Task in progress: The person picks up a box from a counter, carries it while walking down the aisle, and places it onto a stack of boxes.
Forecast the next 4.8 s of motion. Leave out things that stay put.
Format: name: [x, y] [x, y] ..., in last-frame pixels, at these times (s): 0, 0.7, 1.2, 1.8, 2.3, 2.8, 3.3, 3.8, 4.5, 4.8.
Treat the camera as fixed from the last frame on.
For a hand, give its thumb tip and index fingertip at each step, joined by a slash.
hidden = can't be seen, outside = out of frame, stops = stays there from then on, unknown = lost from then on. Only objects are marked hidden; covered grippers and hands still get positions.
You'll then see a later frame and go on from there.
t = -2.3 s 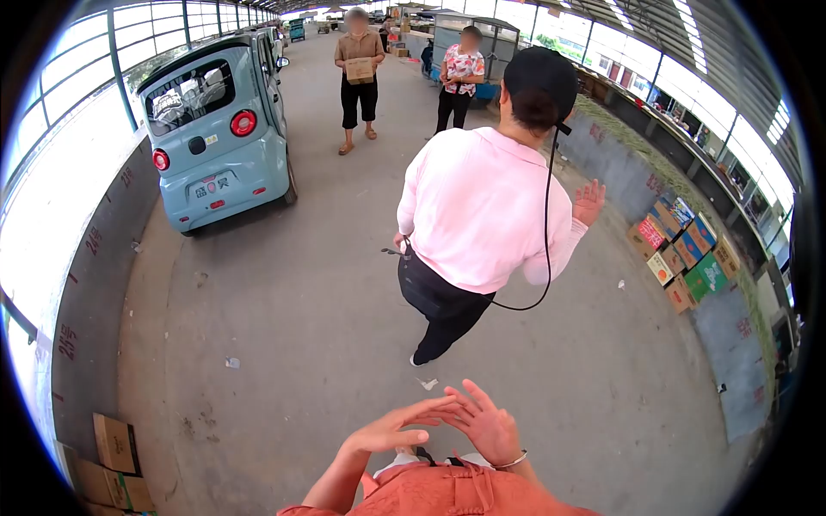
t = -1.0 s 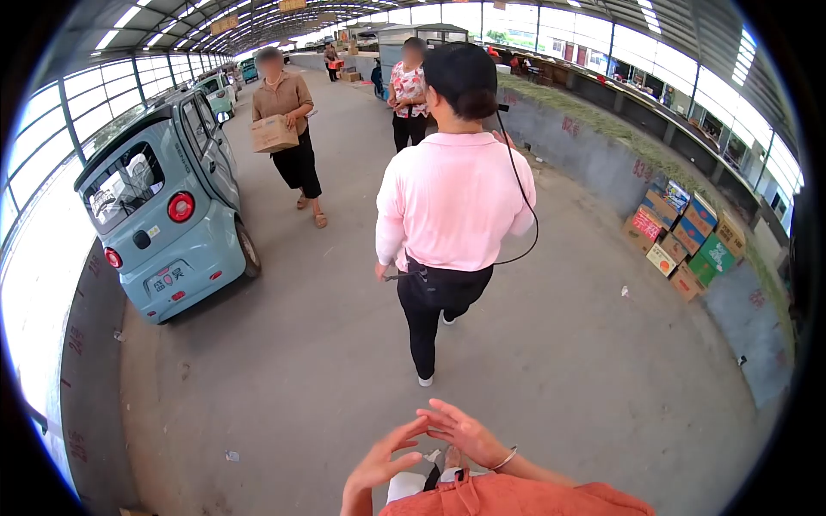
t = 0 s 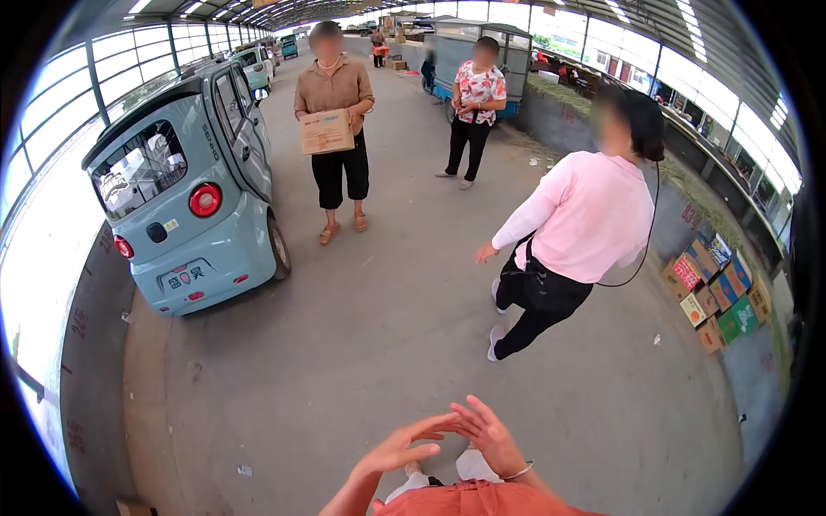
left hand: [440, 448]/[455, 415] [534, 323]/[532, 303] [584, 284]/[583, 286] [582, 264]/[591, 280] [527, 237]/[544, 251] [509, 230]/[525, 235] [520, 191]/[524, 194] [541, 182]/[541, 190] [571, 181]/[571, 186] [564, 172]/[566, 181]
right hand: [490, 425]/[469, 397] [540, 312]/[506, 304] [590, 294]/[575, 278] [585, 290]/[588, 279] [522, 266]/[543, 251] [502, 268]/[517, 249] [517, 223]/[515, 205] [542, 200]/[530, 189] [574, 199]/[558, 197] [568, 192]/[556, 190]

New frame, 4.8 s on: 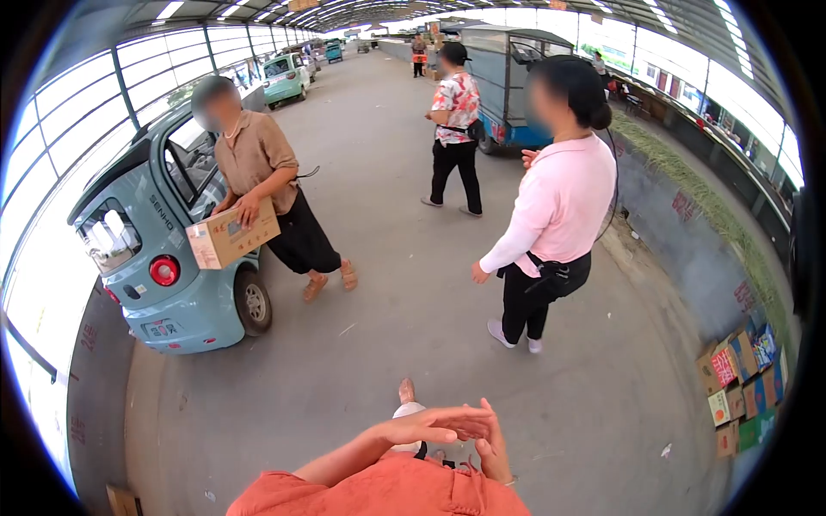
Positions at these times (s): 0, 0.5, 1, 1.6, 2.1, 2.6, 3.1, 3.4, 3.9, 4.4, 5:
left hand: [456, 436]/[489, 415] [407, 298]/[438, 295] [354, 212]/[372, 213] [391, 162]/[401, 167] [406, 158]/[414, 164] [374, 128]/[383, 134] [403, 124]/[413, 130] [450, 126]/[469, 136] unknown
right hand: [478, 440]/[486, 399] [433, 332]/[441, 317] [383, 252]/[388, 235] [411, 193]/[409, 184] [422, 187]/[419, 181] [393, 152]/[394, 149] [417, 159]/[425, 157] [439, 158]/[448, 156] [476, 160]/[489, 162] [487, 154]/[498, 160] [453, 127]/[453, 131]

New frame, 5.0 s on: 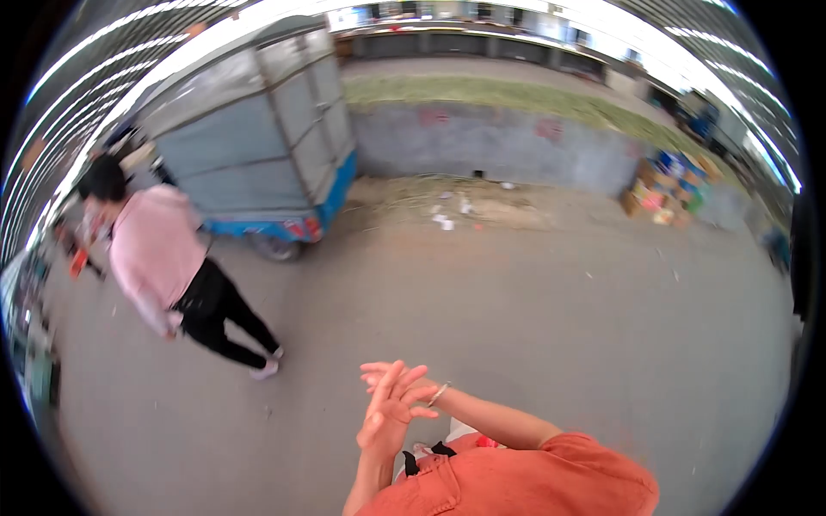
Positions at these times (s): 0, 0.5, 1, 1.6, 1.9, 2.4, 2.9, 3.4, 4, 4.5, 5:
left hand: [376, 416]/[396, 361] [257, 378]/[265, 346] [205, 307]/[214, 294] [182, 276]/[193, 268] [152, 268]/[162, 260] [141, 276]/[149, 271] [133, 243]/[139, 239] unknown
right hand: [372, 377]/[361, 372] [326, 330]/[314, 337] [271, 256]/[266, 276] [236, 236]/[233, 256] [203, 227]/[201, 246] [178, 234]/[176, 251] [162, 208]/[159, 222] unknown

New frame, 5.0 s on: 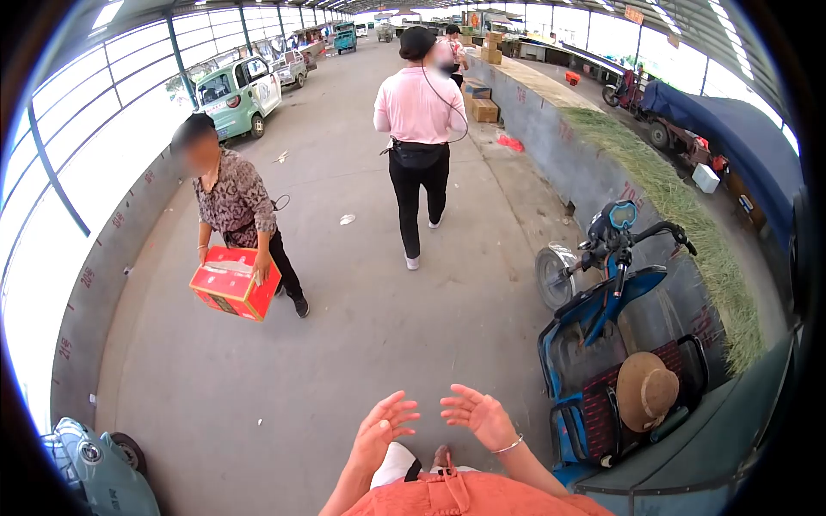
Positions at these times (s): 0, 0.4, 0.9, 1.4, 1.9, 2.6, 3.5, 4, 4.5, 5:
left hand: [388, 422]/[401, 394] [396, 316]/[410, 304] [360, 206]/[371, 205] [371, 174]/[379, 177] [380, 127]/[380, 133] [378, 102]/[382, 105] [377, 91]/[379, 96] [388, 81]/[391, 86] [392, 79]/[396, 83] [377, 72]/[381, 76]
right hand: [486, 395]/[454, 388] [476, 312]/[448, 314] [438, 212]/[419, 221] [427, 173]/[413, 180] [426, 123]/[413, 132] [417, 102]/[408, 109] [406, 89]/[399, 94] [417, 79]/[410, 85] [421, 78]/[416, 83] [406, 69]/[401, 75]

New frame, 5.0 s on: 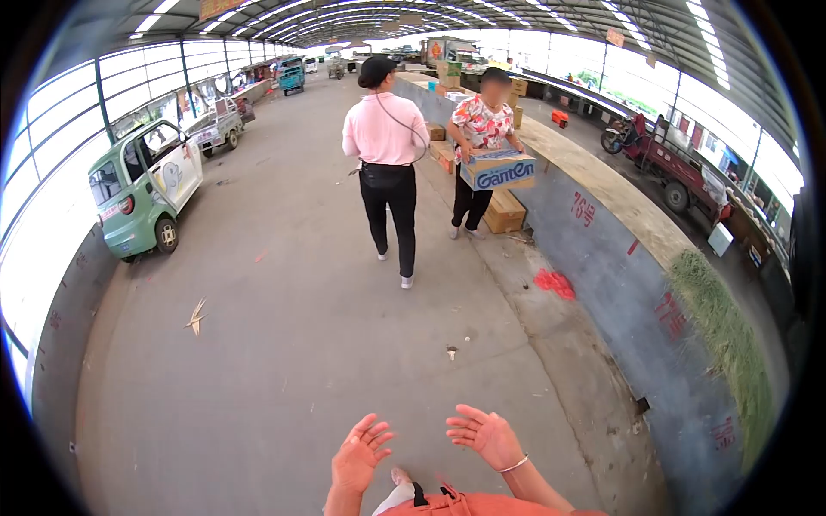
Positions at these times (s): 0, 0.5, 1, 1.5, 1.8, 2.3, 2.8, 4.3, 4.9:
left hand: [355, 440]/[371, 417] [344, 380]/[353, 376] [351, 281]/[357, 279] [362, 240]/[371, 239] [364, 213]/[372, 212] [331, 178]/[337, 176] [350, 166]/[356, 165] [378, 123]/[381, 123] [374, 126]/[378, 125]
right hand: [491, 410]/[458, 409] [449, 359]/[423, 360] [433, 249]/[415, 256] [428, 229]/[415, 234] [426, 207]/[414, 213] [388, 166]/[379, 173] [396, 156]/[388, 162] [411, 122]/[405, 127] [407, 124]/[400, 127]

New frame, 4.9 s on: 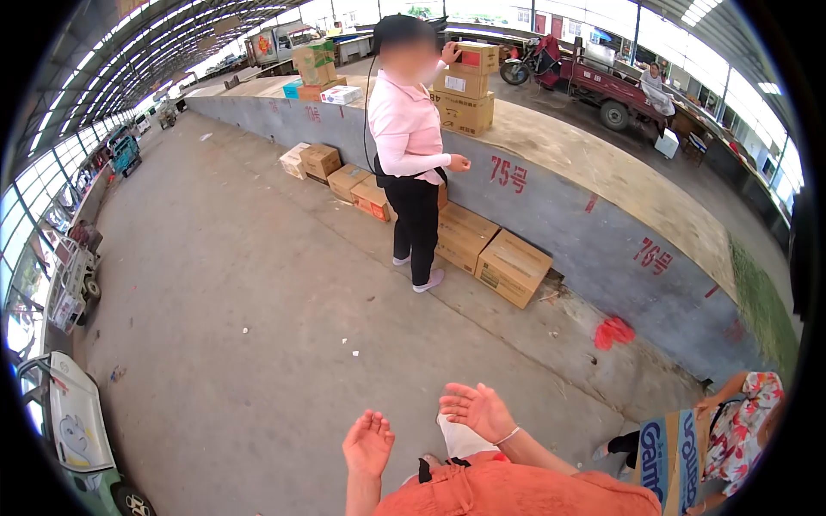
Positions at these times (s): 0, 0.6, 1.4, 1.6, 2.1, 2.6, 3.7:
left hand: [357, 421]/[367, 414] [343, 299]/[352, 293] [331, 243]/[338, 239] [296, 227]/[302, 223] [249, 228]/[252, 224] [263, 194]/[266, 191] [244, 150]/[247, 147]
right hand: [480, 383]/[448, 388] [439, 253]/[412, 263] [395, 213]/[375, 223] [361, 200]/[344, 210] [310, 189]/[296, 201] [306, 160]/[294, 169] [299, 120]/[292, 125]

